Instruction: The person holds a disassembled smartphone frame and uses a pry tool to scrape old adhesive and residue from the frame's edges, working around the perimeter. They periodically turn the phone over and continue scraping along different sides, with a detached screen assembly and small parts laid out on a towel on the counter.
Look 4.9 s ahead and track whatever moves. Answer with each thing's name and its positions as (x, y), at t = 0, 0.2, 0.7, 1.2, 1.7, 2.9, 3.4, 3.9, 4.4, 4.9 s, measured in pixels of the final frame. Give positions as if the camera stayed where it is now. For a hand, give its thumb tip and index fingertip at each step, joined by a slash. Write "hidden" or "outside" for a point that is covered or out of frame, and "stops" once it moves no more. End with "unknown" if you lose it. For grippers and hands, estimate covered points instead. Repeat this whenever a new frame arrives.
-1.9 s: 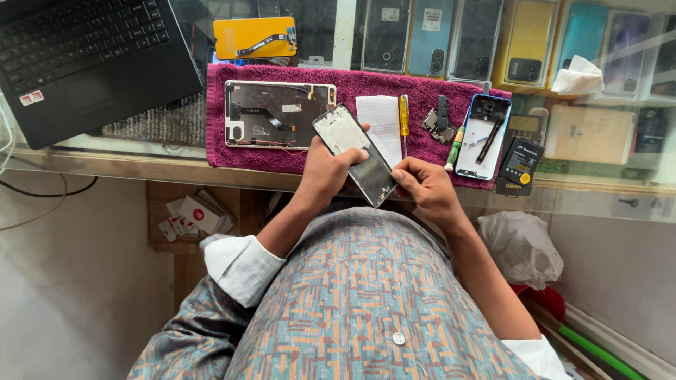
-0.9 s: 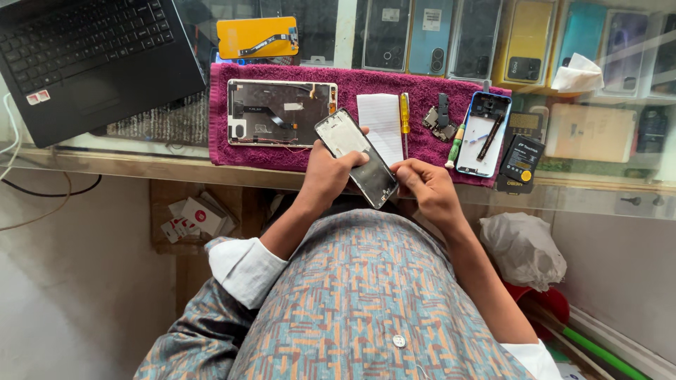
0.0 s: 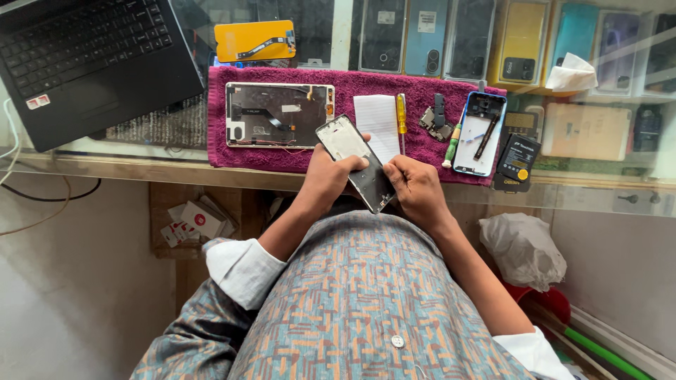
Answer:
right hand: (386, 167)/(389, 175) (389, 171)/(393, 169) (439, 221)/(448, 215) (388, 179)/(384, 187) (387, 172)/(386, 184) (379, 171)/(377, 178) (384, 176)/(381, 182) (388, 170)/(383, 177) (389, 167)/(385, 171) (384, 163)/(382, 165)

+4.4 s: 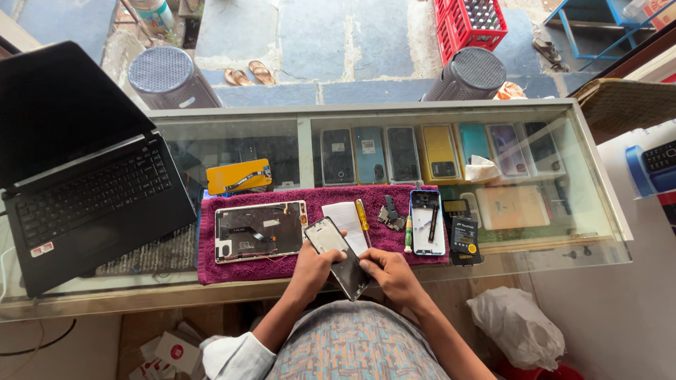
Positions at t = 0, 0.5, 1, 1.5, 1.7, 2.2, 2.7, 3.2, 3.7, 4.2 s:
right hand: (362, 260)/(360, 265) (357, 257)/(356, 260) (354, 261)/(362, 260) (354, 269)/(355, 271) (383, 275)/(389, 280) (365, 267)/(364, 269) (356, 258)/(356, 270) (358, 255)/(360, 270) (356, 256)/(359, 272) (356, 253)/(355, 271)

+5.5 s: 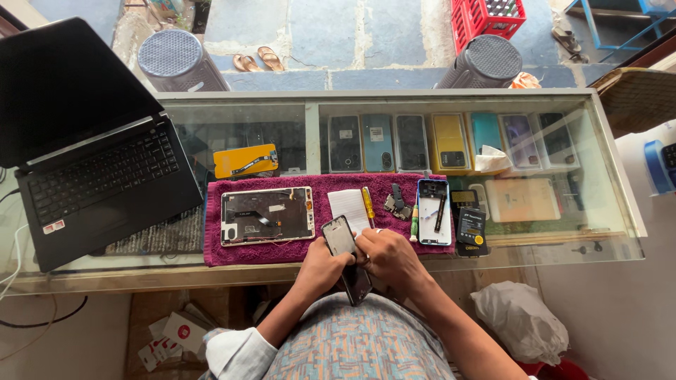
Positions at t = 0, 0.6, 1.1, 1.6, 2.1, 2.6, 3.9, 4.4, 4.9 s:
black and silver smartphone frame: (346, 260) (335, 249) (342, 249) (340, 249) (340, 249) (342, 253) stops
left hand: (350, 256)/(351, 249) (339, 248)/(343, 225) (345, 248)/(352, 226) (345, 248)/(349, 225) (345, 248)/(351, 226) (345, 252)/(351, 229) (347, 254)/(350, 231) (347, 256)/(350, 234) (347, 257)/(351, 237)
right hand: (353, 254)/(365, 251) (411, 279)/(418, 283) (359, 245)/(355, 239) (358, 243)/(353, 243) (360, 246)/(355, 246) (359, 247)/(355, 249) (358, 243)/(358, 254) (357, 243)/(358, 253) (358, 248)/(357, 248)

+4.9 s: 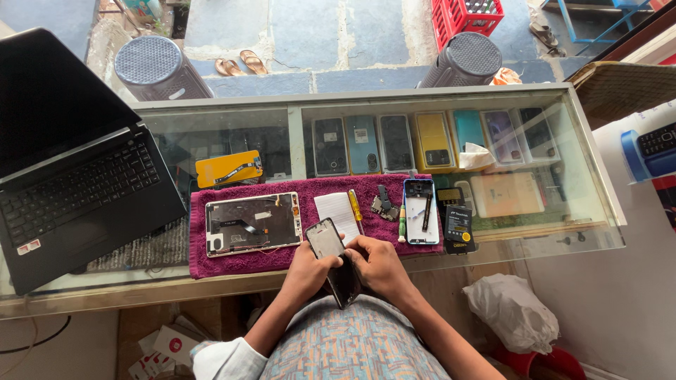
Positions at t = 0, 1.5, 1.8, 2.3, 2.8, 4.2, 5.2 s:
black and silver smartphone frame: (333, 262) (330, 252) (334, 246) (338, 242) stops
yellow-handled screwdriver: (357, 213) (357, 213) (357, 213) (365, 200) (405, 268) (380, 279) (373, 276)
left hand: (337, 260)/(340, 240) (335, 250)/(332, 234) (342, 246)/(341, 235) (344, 240)/(337, 239) stops
right hand: (348, 251)/(347, 251) (392, 286)/(394, 280) (379, 239)/(384, 237) (361, 200)/(371, 197) (423, 257)/(407, 256) (370, 272)/(374, 265) (369, 274)/(366, 263)

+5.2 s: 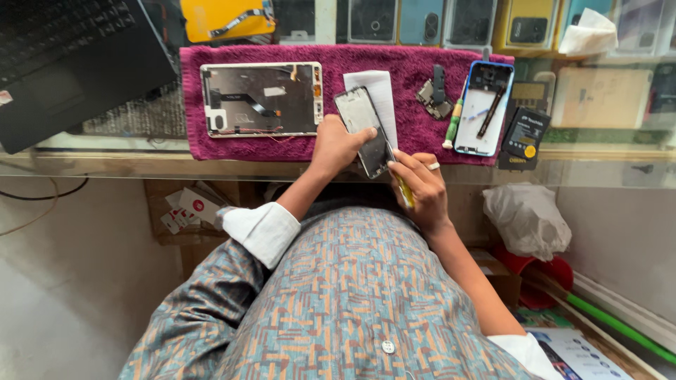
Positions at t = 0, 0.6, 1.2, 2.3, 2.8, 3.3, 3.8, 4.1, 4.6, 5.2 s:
yellow-handled screwdriver: (400, 182) (402, 174) (399, 163) (396, 159) (397, 161) (395, 154) (398, 159) (395, 153) (397, 166) (394, 156)
right hand: (395, 176)/(394, 164) (392, 164)/(389, 154) (393, 161)/(387, 149) (389, 155)/(383, 145) (390, 156)/(385, 147) (391, 155)/(384, 142) (390, 154)/(385, 144) (388, 150)/(382, 139) (393, 162)/(386, 149) (388, 152)/(383, 141)

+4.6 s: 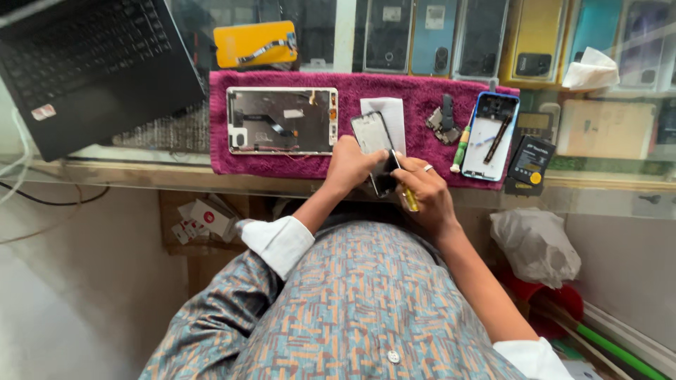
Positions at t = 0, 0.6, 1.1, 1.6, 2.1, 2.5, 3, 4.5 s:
yellow-handled screwdriver: (406, 187) (403, 178) (404, 174) (402, 174) (396, 176) (398, 173) (401, 168) (405, 171)
left hand: (386, 152)/(368, 157) (386, 153)/(371, 157) (388, 152)/(376, 154) (387, 150)/(372, 153) (378, 136)/(370, 144) (380, 138)/(368, 150) (384, 140)/(373, 148) (387, 139)/(372, 147)
right hand: (401, 183)/(396, 171) (397, 174)/(393, 163) (399, 172)/(393, 159) (396, 172)/(392, 159) (388, 171)/(387, 158) (390, 161)/(396, 147) (392, 157)/(398, 155) (394, 156)/(400, 156)

